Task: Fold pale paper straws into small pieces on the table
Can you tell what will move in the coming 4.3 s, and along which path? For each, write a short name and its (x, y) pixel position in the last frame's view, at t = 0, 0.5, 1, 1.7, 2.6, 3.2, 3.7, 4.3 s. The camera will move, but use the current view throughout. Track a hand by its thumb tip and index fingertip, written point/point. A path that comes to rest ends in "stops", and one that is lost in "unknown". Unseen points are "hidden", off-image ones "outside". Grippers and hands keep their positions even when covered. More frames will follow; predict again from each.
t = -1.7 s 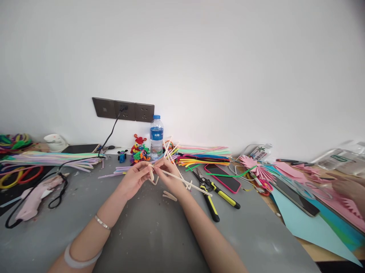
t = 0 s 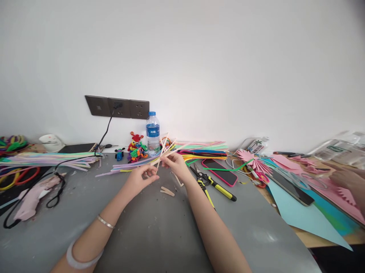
pale straw with folded end: (165, 155) (169, 153) (163, 160) (162, 161) (162, 162) (164, 162) (160, 168) (159, 168)
small folded pale straw piece: (168, 191) (166, 184) (148, 163) (147, 163) (147, 164) (157, 187) stops
left hand: (159, 177)/(159, 173) (164, 183)/(164, 186) (152, 165)/(151, 166) (150, 164)/(147, 163) (148, 162)/(147, 164) (156, 173)/(155, 171) (158, 178)/(158, 184) (159, 178)/(161, 181)
right hand: (161, 158)/(162, 162) (166, 153)/(166, 154) (156, 160)/(157, 161) (154, 163)/(156, 164) (154, 163)/(155, 162) (160, 165)/(160, 168) (158, 173)/(156, 175) (156, 173)/(155, 177)

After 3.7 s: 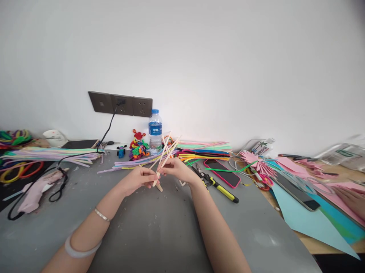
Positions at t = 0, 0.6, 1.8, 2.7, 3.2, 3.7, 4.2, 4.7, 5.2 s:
left hand: (160, 177)/(159, 182) (160, 176)/(162, 179) (159, 174)/(159, 180) (150, 160)/(150, 165) (144, 156)/(145, 163) (153, 167)/(151, 164) (157, 170)/(157, 175) (157, 173)/(156, 177) (154, 165)/(155, 168)
right hand: (159, 171)/(158, 173) (157, 172)/(156, 175) (158, 172)/(157, 169) (152, 167)/(150, 168) (149, 166)/(147, 163) (155, 163)/(154, 163) (155, 167)/(155, 170) (155, 170)/(156, 171) (155, 166)/(158, 168)

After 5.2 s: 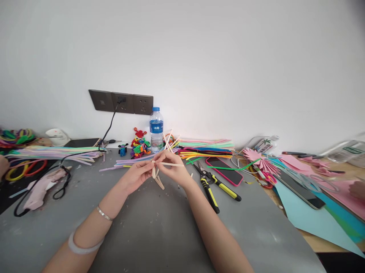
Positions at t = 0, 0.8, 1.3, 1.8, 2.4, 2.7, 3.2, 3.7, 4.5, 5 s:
pale straw with folded end: (156, 165) (153, 159) (159, 164) (158, 170) (155, 174) (153, 171) (152, 170) (150, 159) (153, 164) (153, 166)
left hand: (155, 163)/(156, 166) (150, 157)/(148, 158) (161, 171)/(160, 173) (159, 167)/(162, 172) (158, 168)/(151, 174) (156, 164)/(148, 172) (156, 165)/(151, 172) (152, 159)/(150, 160) (157, 165)/(154, 167) (155, 164)/(153, 167)
right hand: (156, 164)/(159, 166) (153, 162)/(151, 159) (156, 163)/(159, 166) (158, 164)/(158, 168) (156, 164)/(156, 165) (156, 163)/(156, 165) (156, 164)/(156, 165) (153, 161)/(151, 161) (157, 157)/(157, 159) (158, 157)/(159, 159)

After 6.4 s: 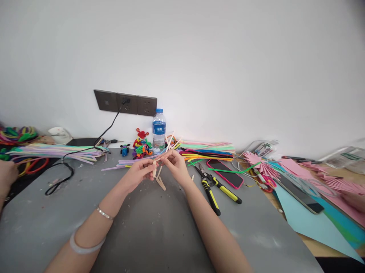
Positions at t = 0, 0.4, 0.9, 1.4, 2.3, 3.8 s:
pale straw with folded end: (155, 168) (154, 166) (152, 160) (151, 159) (154, 162) (155, 165)
left hand: (158, 164)/(156, 170) (156, 161)/(155, 169) (154, 159)/(154, 161) (151, 157)/(150, 159) (156, 164)/(156, 165) (157, 166)/(157, 170)
right hand: (162, 158)/(165, 160) (161, 160)/(163, 161) (155, 166)/(157, 169) (153, 167)/(150, 164) (160, 162)/(159, 163) (157, 166)/(158, 169)

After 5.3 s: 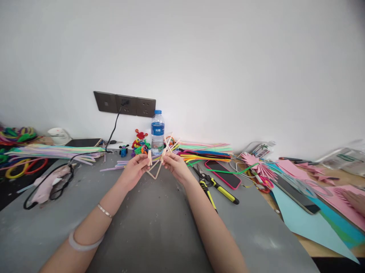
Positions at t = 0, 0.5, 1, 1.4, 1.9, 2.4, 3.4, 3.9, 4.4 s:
pale straw with folded end: (150, 158) (154, 162) (155, 162) (155, 164) (155, 165) (160, 184) stops
small folded pale straw piece: (163, 155) (157, 162) (157, 162) (157, 164) (158, 165) (167, 185) stops
long bent pale straw: (161, 162) (161, 162) (161, 162) (161, 162) (161, 162) (161, 162) (161, 156) (171, 152) (171, 153)
left hand: (150, 159)/(148, 158) (154, 163)/(152, 161) (156, 163)/(153, 163) (156, 165)/(153, 165) (158, 167)/(154, 167) (164, 183)/(158, 182) (155, 176)/(158, 177) (157, 164)/(156, 163) (154, 161)/(152, 156)
right hand: (163, 157)/(163, 158) (157, 163)/(159, 163) (156, 164)/(158, 164) (156, 165)/(160, 165) (156, 166)/(159, 166) (166, 176)/(171, 176) (155, 166)/(157, 171) (167, 152)/(165, 158) (163, 156)/(163, 157)

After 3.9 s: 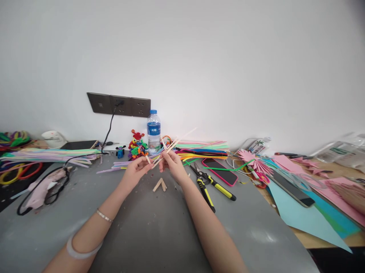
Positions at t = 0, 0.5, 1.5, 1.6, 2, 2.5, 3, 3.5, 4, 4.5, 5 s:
long bent pale straw: (167, 152) (167, 152) (165, 155) (166, 153) (158, 157) (167, 154) (169, 154) (166, 153) (171, 155) (170, 161) (166, 161)
left hand: (153, 164)/(153, 163) (150, 162)/(149, 157) (156, 170)/(158, 174) (158, 172)/(160, 175) (159, 183)/(161, 189) (155, 169)/(155, 172) (154, 170)/(157, 170) (153, 169)/(157, 170) (151, 161)/(151, 162) (152, 162)/(153, 162) (144, 157)/(144, 158)
right hand: (163, 152)/(161, 158) (159, 156)/(159, 157) (158, 163)/(158, 165) (158, 165)/(157, 167) (157, 177)/(155, 176) (158, 163)/(158, 164) (158, 163)/(159, 166) (157, 160)/(157, 164) (156, 160)/(157, 163) (152, 160)/(154, 166) (153, 162)/(153, 159)

